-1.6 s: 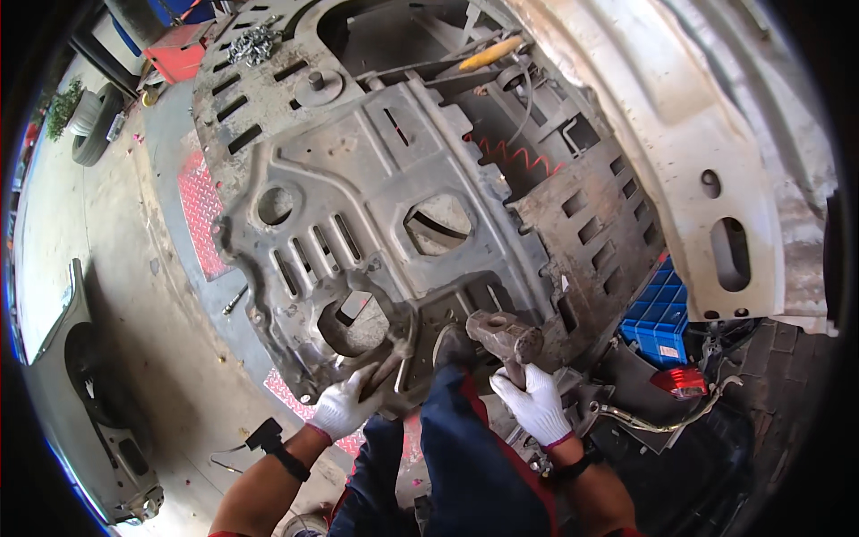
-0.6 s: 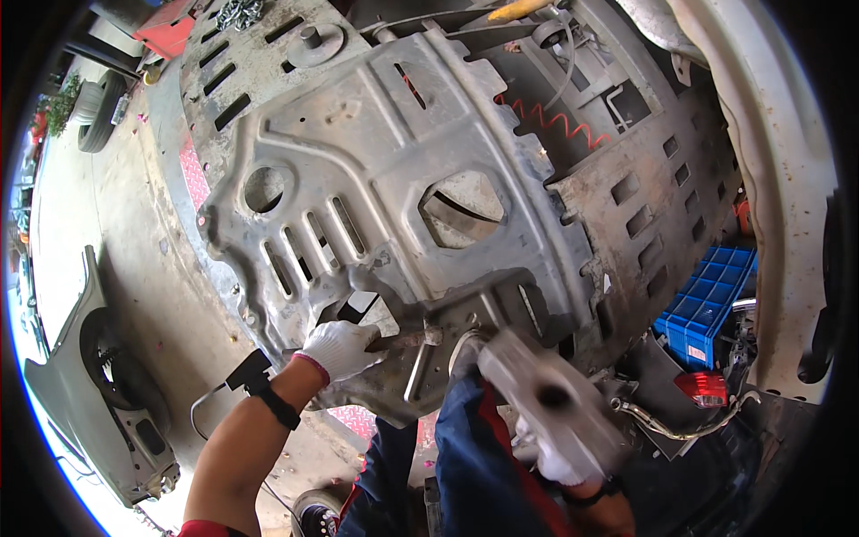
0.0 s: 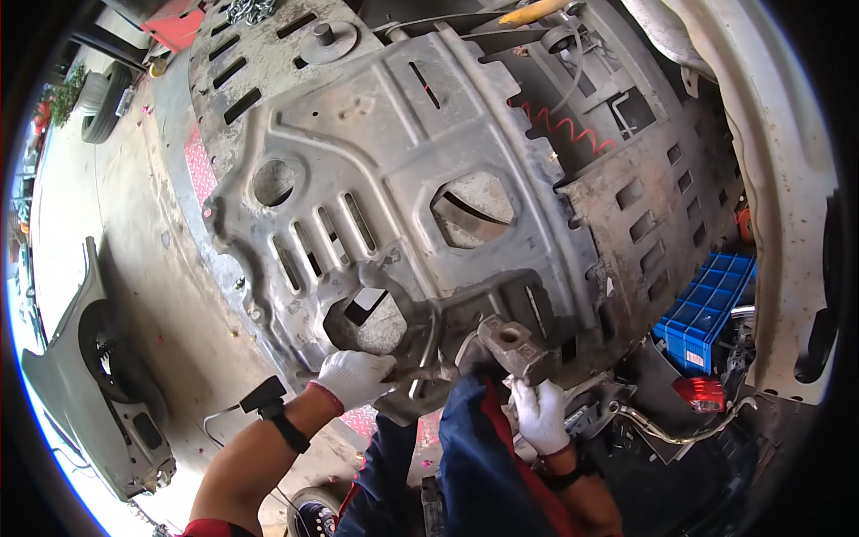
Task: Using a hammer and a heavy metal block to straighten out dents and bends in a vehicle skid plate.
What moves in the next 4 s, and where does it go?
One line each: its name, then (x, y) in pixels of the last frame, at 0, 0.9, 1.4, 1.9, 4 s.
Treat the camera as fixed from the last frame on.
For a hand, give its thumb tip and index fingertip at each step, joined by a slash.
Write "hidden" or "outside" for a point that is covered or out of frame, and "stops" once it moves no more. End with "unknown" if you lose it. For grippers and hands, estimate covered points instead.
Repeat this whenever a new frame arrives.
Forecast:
heavy square-headed sledge hammer: (515, 350) (479, 356) (505, 338) (574, 362) (503, 280)
small metal-handled hammer: (407, 375) (406, 360) (373, 345) (313, 401) (410, 318)
left hand: (396, 387)/(382, 371) (396, 379)/(380, 366) (382, 364)/(367, 365) (328, 427)/(327, 433) (398, 336)/(386, 338)
right hand: (517, 384)/(511, 383) (484, 387)/(487, 387) (505, 372)/(494, 381) (575, 405)/(563, 419) (461, 335)/(446, 357)

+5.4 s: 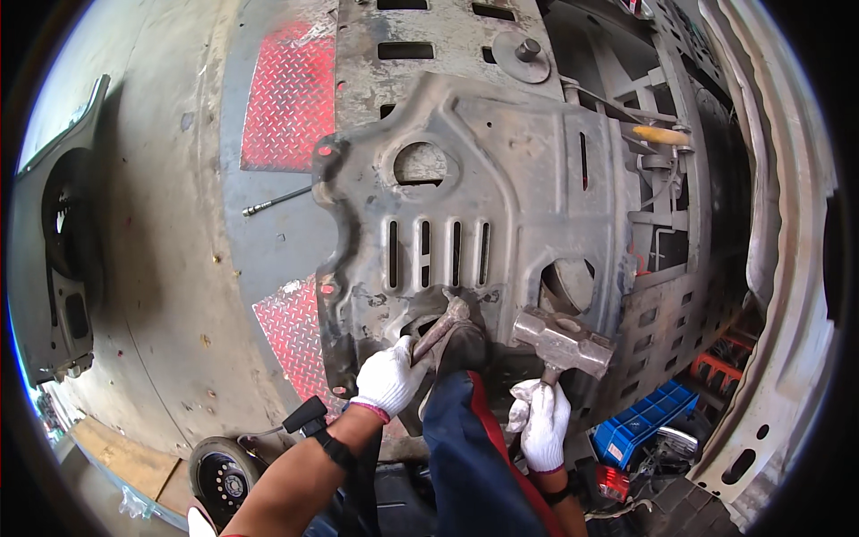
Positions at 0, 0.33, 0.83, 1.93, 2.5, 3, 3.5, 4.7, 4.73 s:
heavy square-headed sledge hammer: (560, 348) (564, 346) (489, 337) (728, 473) (535, 360) (531, 334) (455, 341) (617, 505) (557, 403)
small metal-handled hammer: (432, 336) (431, 328) (421, 329) (423, 338) (448, 354) (429, 341) (429, 348) (428, 335) (437, 333)
left hand: (430, 355)/(410, 354) (422, 348)/(403, 340) (417, 348)/(401, 332) (421, 364)/(405, 360) (449, 374)/(430, 371) (439, 361)/(428, 367) (447, 351)/(437, 356) (435, 356)/(427, 359) (438, 354)/(429, 358)
right hand: (539, 383)/(524, 389) (548, 388)/(534, 392) (493, 368)/(484, 378) (556, 432)/(547, 427) (521, 385)/(508, 388) (520, 383)/(507, 388) (484, 397)/(490, 393) (511, 480)/(509, 451) (485, 420)/(487, 409)

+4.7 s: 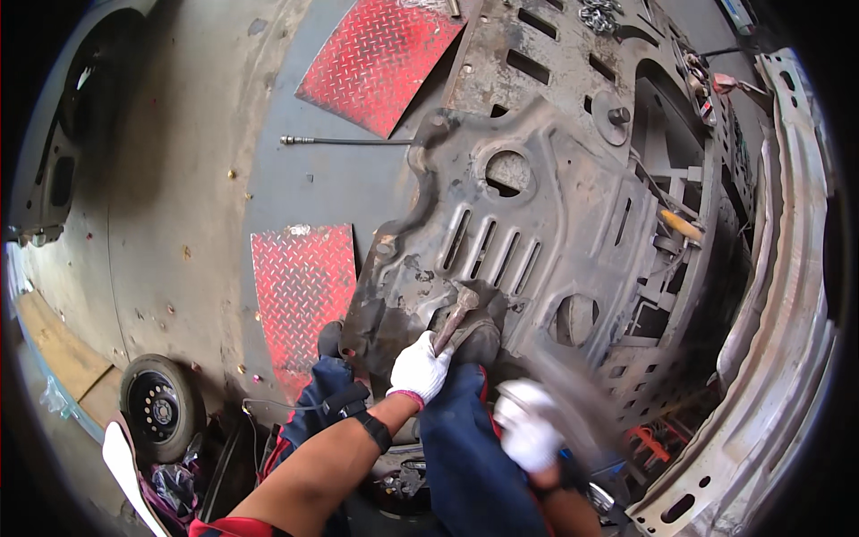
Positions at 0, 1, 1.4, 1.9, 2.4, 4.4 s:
heavy square-headed sledge hammer: (570, 403) (716, 447) (494, 315) (565, 353) (470, 337) (510, 374)
small metal-handled hammer: (450, 325) (437, 321) (425, 321) (430, 329) (426, 340) (433, 333)
left hand: (446, 345)/(433, 346) (433, 343)/(419, 339) (426, 339)/(412, 336) (431, 354)/(417, 353) (440, 350)/(432, 349) (435, 355)/(422, 351)
right hand: (509, 407)/(506, 399) (655, 462)/(620, 436) (492, 359)/(479, 370) (550, 383)/(524, 389) (473, 401)/(478, 393) (484, 400)/(508, 395)

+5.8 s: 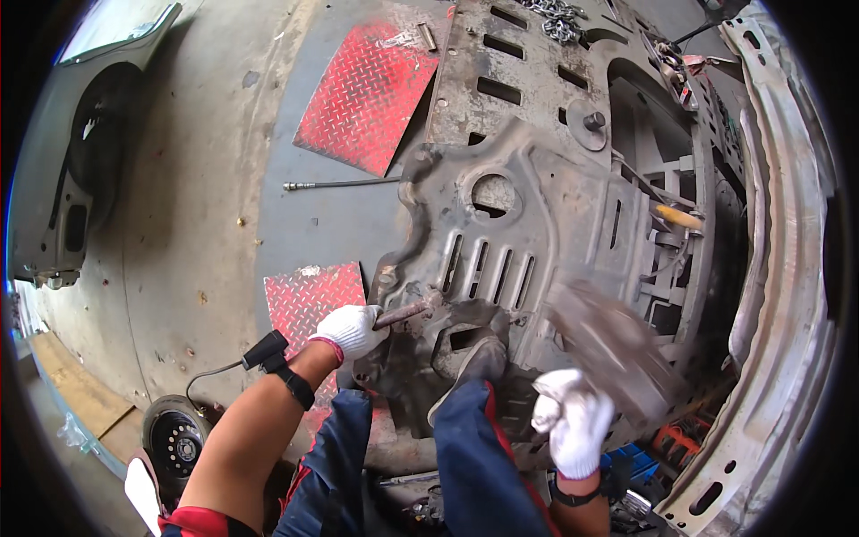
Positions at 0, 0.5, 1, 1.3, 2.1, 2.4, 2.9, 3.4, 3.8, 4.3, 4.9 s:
heavy square-headed sledge hammer: (611, 352) (501, 335) (521, 415) (436, 350) (572, 388) (582, 380) (545, 361) (608, 383) (588, 403) (570, 372) (536, 365)
small metal-handled hammer: (399, 315) (406, 327) (411, 322) (383, 314) (489, 354) (490, 350) (489, 350) (498, 353) (500, 349) (486, 357) (481, 362)
left hand: (387, 332)/(374, 326) (394, 341)/(380, 334) (400, 341)/(384, 336) (389, 333)/(377, 335) (487, 369)/(468, 360) (486, 365)/(468, 359) (489, 362)/(470, 359) (494, 368)/(478, 361) (500, 362)/(486, 351) (486, 372)/(466, 365) (485, 373)/(463, 369)
right hand: (556, 394)/(542, 384) (497, 362)/(488, 377) (494, 399)/(486, 385) (457, 390)/(466, 395) (551, 411)/(540, 416) (563, 406)/(554, 411) (545, 401)/(533, 404) (587, 404)/(562, 407) (556, 410)/(536, 414) (556, 397)/(539, 403) (533, 410)/(518, 412)

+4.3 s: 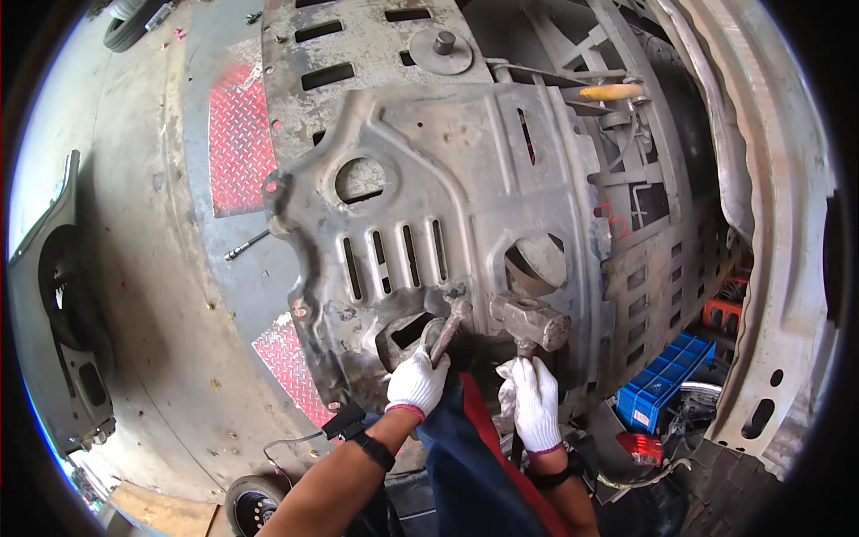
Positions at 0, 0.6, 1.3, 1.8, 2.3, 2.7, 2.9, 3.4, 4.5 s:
heavy square-headed sledge hammer: (529, 326) (483, 335) (642, 384) (574, 319) (522, 317) (632, 348) (641, 382) (597, 331) (527, 335)
small metal-handled hammer: (444, 338) (442, 345) (446, 341) (468, 332) (461, 318) (468, 334) (464, 330) (459, 327) (448, 330)
left hand: (448, 355)/(430, 353) (448, 356)/(429, 358) (449, 358)/(429, 359) (462, 349)/(442, 350) (460, 336)/(442, 336) (464, 351)/(448, 351) (460, 349)/(442, 349) (458, 343)/(442, 341) (447, 346)/(432, 344)
right hand: (521, 361)/(506, 372) (496, 387)/(486, 390) (593, 405)/(563, 405) (565, 351)/(536, 363) (528, 346)/(511, 362) (602, 376)/(571, 382) (601, 403)/(565, 403) (570, 364)/(542, 371) (513, 366)/(491, 386)

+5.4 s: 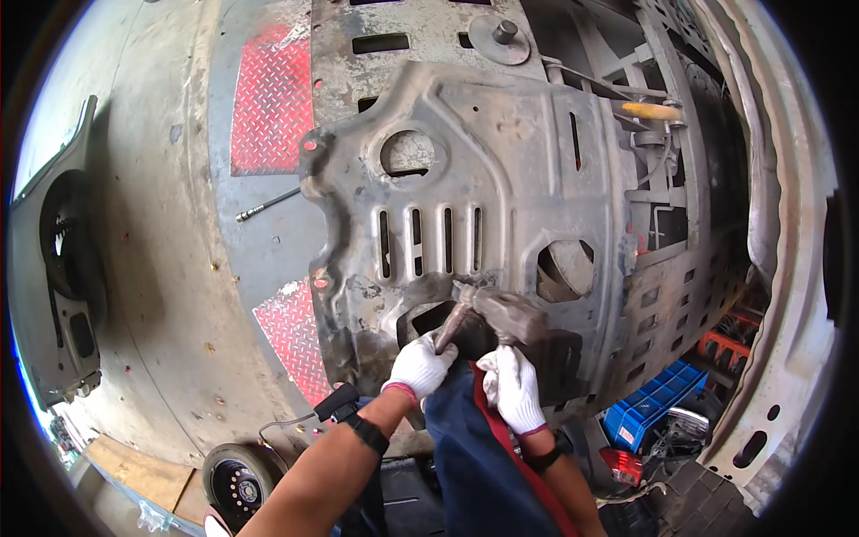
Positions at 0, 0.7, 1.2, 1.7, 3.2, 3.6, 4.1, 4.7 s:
heavy square-headed sledge hammer: (509, 318) (505, 319) (523, 323) (582, 419) hidden hidden hidden (558, 421)
small metal-handled hammer: (451, 326) (447, 330) (426, 331) (433, 333) (260, 417) (259, 439) (270, 435) (294, 432)
left hand: (454, 347)/(443, 343) (450, 350)/(443, 340) (434, 352)/(423, 353) (445, 351)/(438, 353) (283, 432)/(280, 433) (283, 453)/(279, 453) (286, 447)/(280, 448) (313, 440)/(307, 442)
right hand: (511, 353)/(492, 365) (502, 348)/(486, 363) (516, 360)/(489, 377) (512, 400)/(508, 425) (522, 449)/(515, 450) (485, 526)/(490, 519) (476, 534)/(477, 536) (549, 443)/(558, 445)

